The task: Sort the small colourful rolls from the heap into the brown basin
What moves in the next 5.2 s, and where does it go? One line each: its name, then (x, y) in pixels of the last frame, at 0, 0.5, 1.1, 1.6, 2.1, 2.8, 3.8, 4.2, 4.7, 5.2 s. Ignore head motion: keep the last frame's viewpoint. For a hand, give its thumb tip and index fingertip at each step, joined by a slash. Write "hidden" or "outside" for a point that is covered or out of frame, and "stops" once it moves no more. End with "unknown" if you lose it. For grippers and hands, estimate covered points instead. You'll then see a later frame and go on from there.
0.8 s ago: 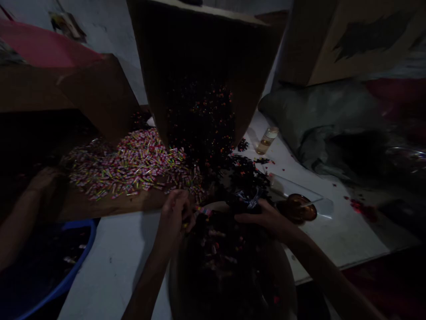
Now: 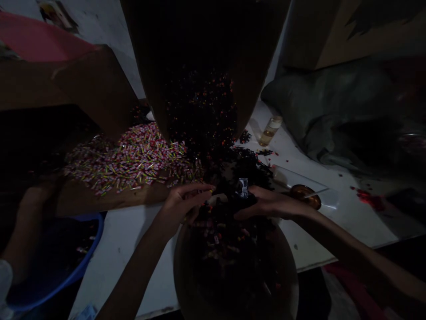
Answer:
black plastic holder: (233, 199) (233, 200) (232, 202) (230, 208) (237, 210) (231, 216) (230, 215) (233, 226) (233, 230) (233, 233)
small colourful roll: (204, 198) (207, 196) (207, 201) (201, 234) (203, 251) (197, 250) (193, 247) (198, 277) (199, 295) (199, 311)
small colourful roll: hidden hidden hidden (202, 208) (207, 212) (204, 213) (204, 212) (204, 226) (204, 230) (203, 233)
small colourful roll: hidden hidden hidden hidden hidden hidden hidden (211, 205) (212, 213) (212, 217)
left hand: (212, 192)/(211, 190) (207, 189)/(201, 192) (208, 197)/(213, 200) (216, 216)/(211, 208) (227, 219)/(215, 212) (216, 196)/(212, 193) (216, 192)/(211, 211) (222, 211)/(216, 208) (222, 228)/(215, 213) (220, 233)/(218, 222)
right hand: (236, 220)/(223, 206) (235, 221)/(224, 209) (234, 222)/(225, 210) (233, 228)/(225, 216) (242, 229)/(233, 216) (234, 238)/(219, 210) (232, 237)/(218, 211) (242, 252)/(224, 230) (242, 256)/(222, 233) (242, 260)/(221, 234)

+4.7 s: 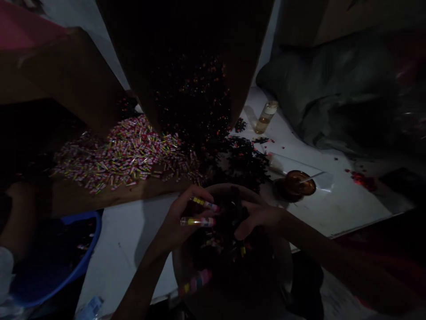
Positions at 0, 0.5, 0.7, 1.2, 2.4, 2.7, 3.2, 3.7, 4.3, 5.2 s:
black plastic holder: (228, 219) (228, 222) (227, 220) (230, 223) (223, 202) (223, 200) (227, 196) (224, 197) stops
small colourful roll: (195, 283) (195, 296) (192, 293) (200, 305) hidden hidden hidden hidden hidden hidden
small colourful roll: (198, 221) (198, 224) (197, 222) (200, 233) (211, 180) (217, 176) hidden hidden hidden hidden
small colourful roll: (205, 204) (205, 208) (204, 205) (205, 204) (197, 201) (197, 189) (208, 175) (206, 177) (205, 183) (202, 185)
left hand: (215, 218)/(209, 203) (213, 223)/(212, 213) (216, 221)/(212, 207) (216, 214)/(215, 210) (181, 198)/(180, 195) (191, 194)/(181, 190) (218, 197)/(216, 192) (216, 193)/(212, 196) (214, 199)/(213, 201) (218, 203)/(205, 204)
right hand: (236, 243)/(217, 222) (237, 247)/(216, 224) (234, 248)/(214, 222) (238, 255)/(217, 229) (223, 219)/(215, 203) (220, 209)/(216, 198) (225, 201)/(219, 189) (227, 202)/(218, 186) (230, 201)/(219, 186) (234, 198)/(220, 185)

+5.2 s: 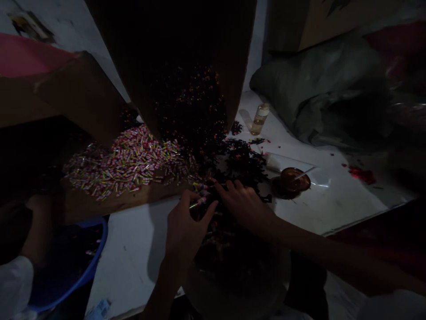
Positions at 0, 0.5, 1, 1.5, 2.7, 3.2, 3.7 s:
black plastic holder: (218, 196) (216, 196) (215, 198) (213, 197) (224, 182) (236, 181) (240, 175)
small colourful roll: hidden hidden hidden hidden (249, 161) (273, 175) (289, 180)
small colourful roll: hidden hidden hidden hidden (222, 160) (248, 159) (263, 160)
small colourful roll: (200, 186) (198, 187) (198, 187) (198, 187) (203, 165) (234, 151) (248, 149)
small colourful roll: (198, 203) (198, 204) (192, 205) (191, 204) (195, 194) (210, 157) (221, 150)
left hand: (214, 201)/(201, 202) (212, 202)/(204, 204) (207, 197)/(202, 209) (200, 197)/(200, 205) (184, 194)/(176, 195) (204, 209)/(198, 211) (208, 213)/(204, 211)
right hand: (230, 196)/(217, 185) (229, 197)/(215, 186) (230, 197)/(215, 186) (229, 197)/(215, 185) (220, 185)/(219, 182) (239, 205)/(230, 177) (244, 179)/(241, 169)

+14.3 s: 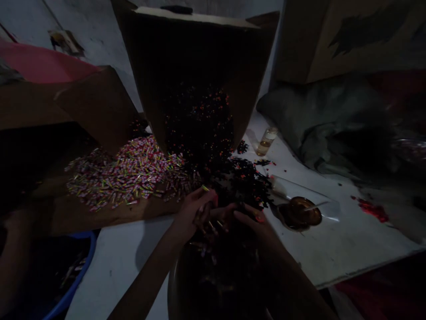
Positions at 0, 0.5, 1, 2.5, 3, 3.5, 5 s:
small colourful roll: (206, 189) (215, 217) (222, 222) (222, 239) (222, 233) (221, 228) (226, 242)
black plastic holder: hidden (249, 228) (248, 232) (244, 240) (247, 239) hidden (272, 249)
left hand: (217, 192)/(212, 199) (231, 214)/(227, 217) (234, 227)/(231, 224) (234, 242)/(231, 242) (215, 235)/(212, 220) (221, 237)/(220, 231) (240, 259)/(238, 266)

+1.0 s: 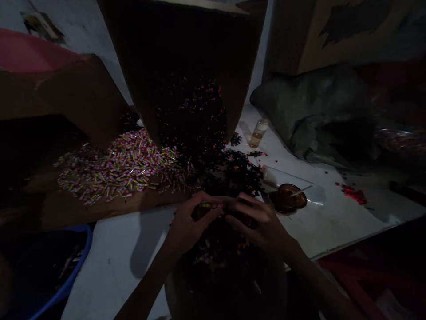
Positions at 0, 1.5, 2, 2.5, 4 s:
small colourful roll: (212, 205) (213, 220) (213, 216) (212, 212) (215, 221)
black plastic holder: (237, 213) (234, 221) (236, 220) hidden (256, 224)
left hand: (223, 208)/(221, 207) (224, 222)/(221, 222) (206, 219)/(204, 206) (212, 220)/(212, 215) (227, 235)/(227, 242)
right hand: (228, 219)/(226, 214) (223, 225)/(222, 224) (235, 211)/(228, 218) unknown

